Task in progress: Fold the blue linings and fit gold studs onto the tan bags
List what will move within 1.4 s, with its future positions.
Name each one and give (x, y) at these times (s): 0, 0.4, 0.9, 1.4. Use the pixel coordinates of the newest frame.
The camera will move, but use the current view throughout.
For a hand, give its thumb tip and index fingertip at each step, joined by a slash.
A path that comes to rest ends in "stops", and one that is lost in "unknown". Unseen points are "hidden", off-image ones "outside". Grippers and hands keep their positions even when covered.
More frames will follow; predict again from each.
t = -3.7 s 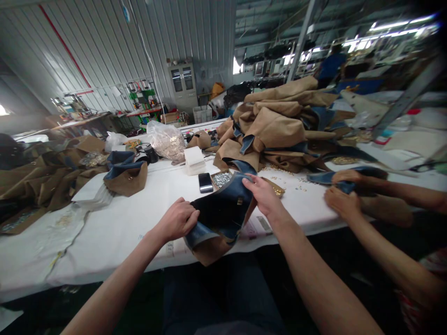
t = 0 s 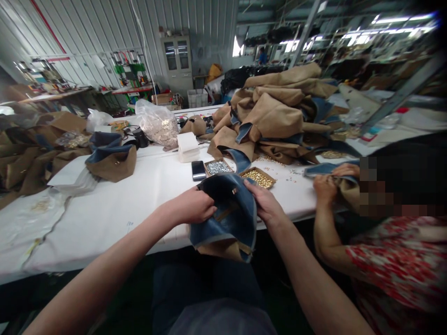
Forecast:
left hand: (215, 208)/(206, 213) (228, 209)/(223, 196) (223, 215)/(229, 191) (225, 209)/(229, 174)

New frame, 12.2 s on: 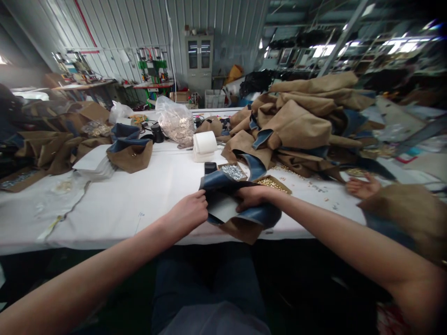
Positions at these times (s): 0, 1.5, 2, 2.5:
tan bag with blue lining: (239, 207) (233, 211) (239, 210) (239, 218)
white insert sheet: hidden hidden (240, 215) (246, 227)
left hand: (202, 212)/(202, 215) (233, 214)/(233, 212) (235, 223)/(237, 209) (238, 219)/(248, 216)

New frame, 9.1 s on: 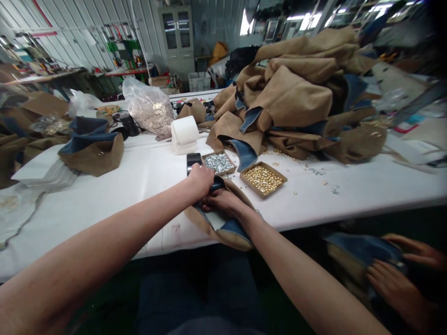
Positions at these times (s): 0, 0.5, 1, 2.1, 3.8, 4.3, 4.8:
tan bag with blue lining: (220, 212) (220, 215) (220, 214) (220, 214) (229, 201) (228, 203) (223, 204)
white insert sheet: (214, 219) (200, 206) (208, 205) hidden hidden hidden hidden
left hand: (205, 198)/(213, 176) (203, 202)/(210, 188) (199, 198)/(208, 190) (202, 197)/(199, 186) (215, 183)/(209, 190) (209, 187)/(211, 189) (205, 187)/(209, 192)

